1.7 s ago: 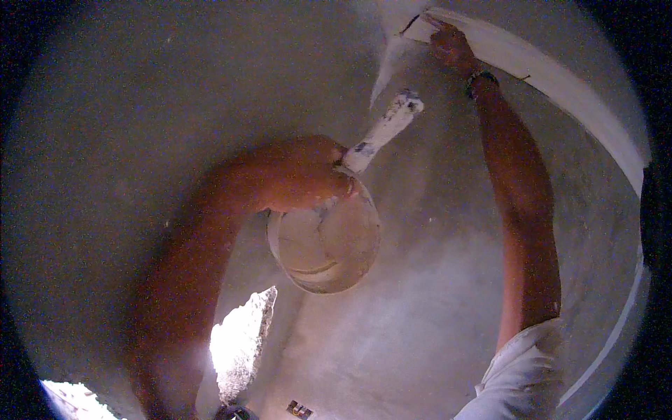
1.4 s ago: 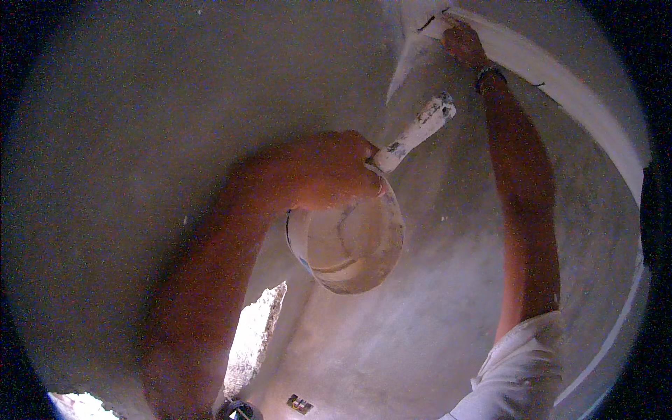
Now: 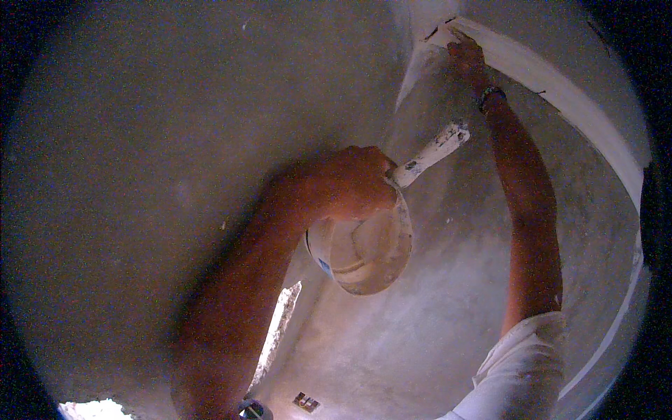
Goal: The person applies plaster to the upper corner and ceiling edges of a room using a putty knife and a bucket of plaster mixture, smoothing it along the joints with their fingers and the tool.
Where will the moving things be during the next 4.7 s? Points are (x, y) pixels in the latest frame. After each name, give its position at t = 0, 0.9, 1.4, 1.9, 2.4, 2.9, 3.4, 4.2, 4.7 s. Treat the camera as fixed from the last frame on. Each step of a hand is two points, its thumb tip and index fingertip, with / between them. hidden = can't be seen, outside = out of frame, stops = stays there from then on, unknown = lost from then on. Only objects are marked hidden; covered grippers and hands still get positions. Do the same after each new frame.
small white plastic plaster tub: (360, 241) (363, 242) (364, 241) (362, 241) (361, 240) (364, 237) (355, 248) (344, 251) (368, 232)
putty knife with plaster-covered handle: (423, 160) (428, 157) (431, 156) (427, 160) (425, 157) (422, 146) (422, 156) (425, 177) (407, 140)
left hand: (388, 197)/(385, 191) (390, 197)/(386, 188) (391, 199)/(388, 192) (386, 198)/(384, 194) (383, 200)/(379, 195) (376, 191)/(371, 184) (377, 197)/(373, 188) (376, 206)/(367, 199) (384, 188)/(368, 182)
right hand: (446, 48)/(449, 38) (442, 50)/(445, 37) (444, 35)/(436, 25) (442, 52)/(446, 34) (436, 48)/(438, 35) (482, 110)/(481, 91) (418, 267)/(384, 218) (392, 294)/(352, 267) (485, 225)/(462, 176)

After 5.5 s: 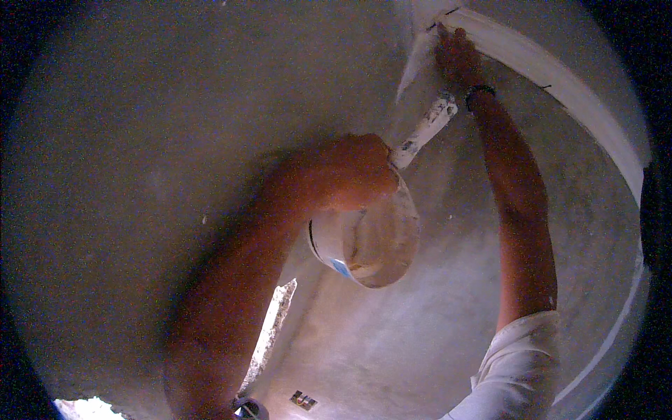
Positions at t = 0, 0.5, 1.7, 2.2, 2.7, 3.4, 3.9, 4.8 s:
right hand: (439, 48)/(440, 26) (419, 47)/(428, 31) (422, 48)/(431, 33) (433, 52)/(436, 39) (444, 46)/(441, 32) (437, 45)/(445, 41) (440, 48)/(438, 29) (440, 47)/(441, 28)

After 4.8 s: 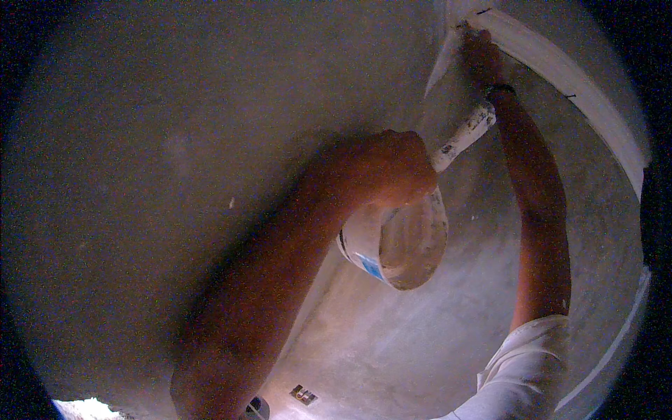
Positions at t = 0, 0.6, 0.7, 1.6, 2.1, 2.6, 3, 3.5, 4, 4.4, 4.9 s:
small white plastic plaster tub: hidden hidden hidden (390, 231) (378, 239) (370, 252) (365, 249) (382, 239) (395, 225) stops
putty knife with plaster-covered handle: hidden hidden hidden (448, 143) (442, 150) (451, 173) (453, 174) (446, 158) (432, 129) (437, 132) (443, 136)
right hand: (469, 45)/(471, 25) (474, 46)/(476, 27) (473, 46)/(476, 26) (488, 86)/(488, 76) (451, 276)/(416, 223) (420, 284)/(382, 248) (398, 297)/(368, 276) (413, 296)/(373, 262) (514, 163)/(498, 131) (475, 36)/(466, 31) (453, 47)/(456, 33)

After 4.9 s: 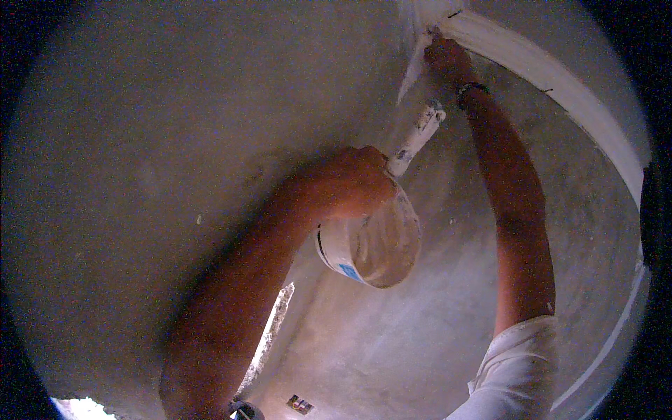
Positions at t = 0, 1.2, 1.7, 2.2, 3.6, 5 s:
putty knife with plaster-covered handle: (413, 143) (420, 154) (422, 155) (419, 155) (415, 155) (410, 159)
left hand: (385, 193)/(379, 191) (382, 201)/(377, 198) (375, 207)/(376, 200) (378, 201)/(378, 195) (374, 206)/(375, 202) (376, 198)/(366, 195)
right hand: (428, 52)/(431, 38) (430, 54)/(428, 34) (434, 51)/(430, 32) (438, 51)/(437, 34) (426, 53)/(424, 33) (449, 47)/(443, 27)

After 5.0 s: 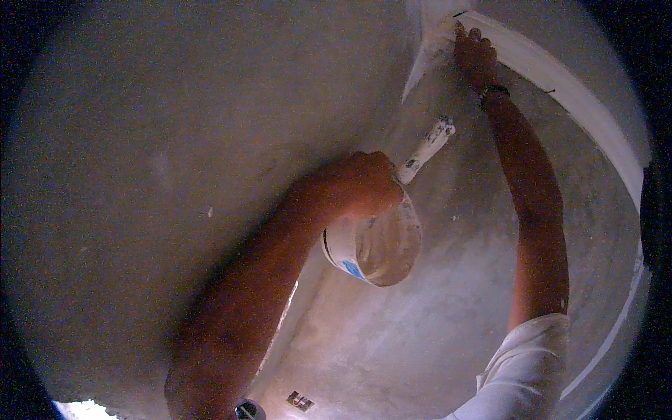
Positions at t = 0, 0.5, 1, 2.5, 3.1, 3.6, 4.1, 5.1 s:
small white plastic plaster tub: (373, 239) (372, 240) (370, 238) (366, 236) (365, 237) (365, 237) (364, 236) (359, 243)
right hand: (460, 44)/(455, 24) (451, 52)/(448, 33) (467, 105)/(465, 79) (425, 315)/(404, 265) (429, 285)/(401, 258) (449, 283)/(413, 264) (445, 281)/(403, 253) (410, 260)/(382, 234)

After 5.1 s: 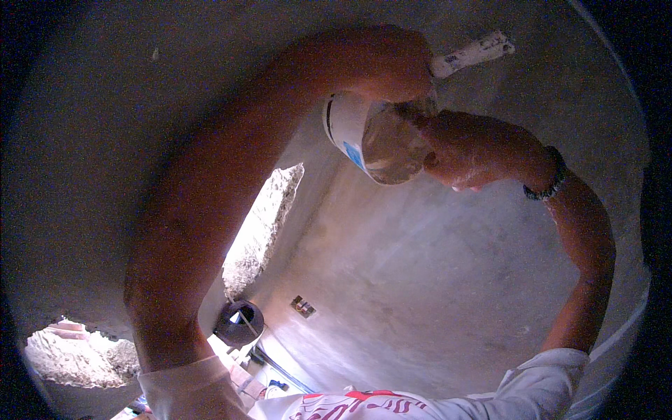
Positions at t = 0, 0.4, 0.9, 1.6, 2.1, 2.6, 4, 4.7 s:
small white plastic plaster tub: (378, 132) (382, 132) (391, 125) (397, 119) (390, 124) (393, 127) (388, 133) (389, 135)
putty knife with plaster-covered handle: (464, 58) (468, 61) (453, 37) (447, 32) (450, 36) (453, 43) (452, 57) (454, 57)
left hand: (415, 87)/(401, 81) (411, 86)/(400, 83) (415, 75)/(403, 72) (428, 78)/(409, 75) (424, 82)/(407, 75) (425, 84)/(407, 76) (418, 90)/(408, 83) (422, 94)/(405, 86)
right hand: (436, 162)/(406, 127) (433, 188)/(396, 156) (473, 175)/(437, 125) (526, 11)/outside unknown

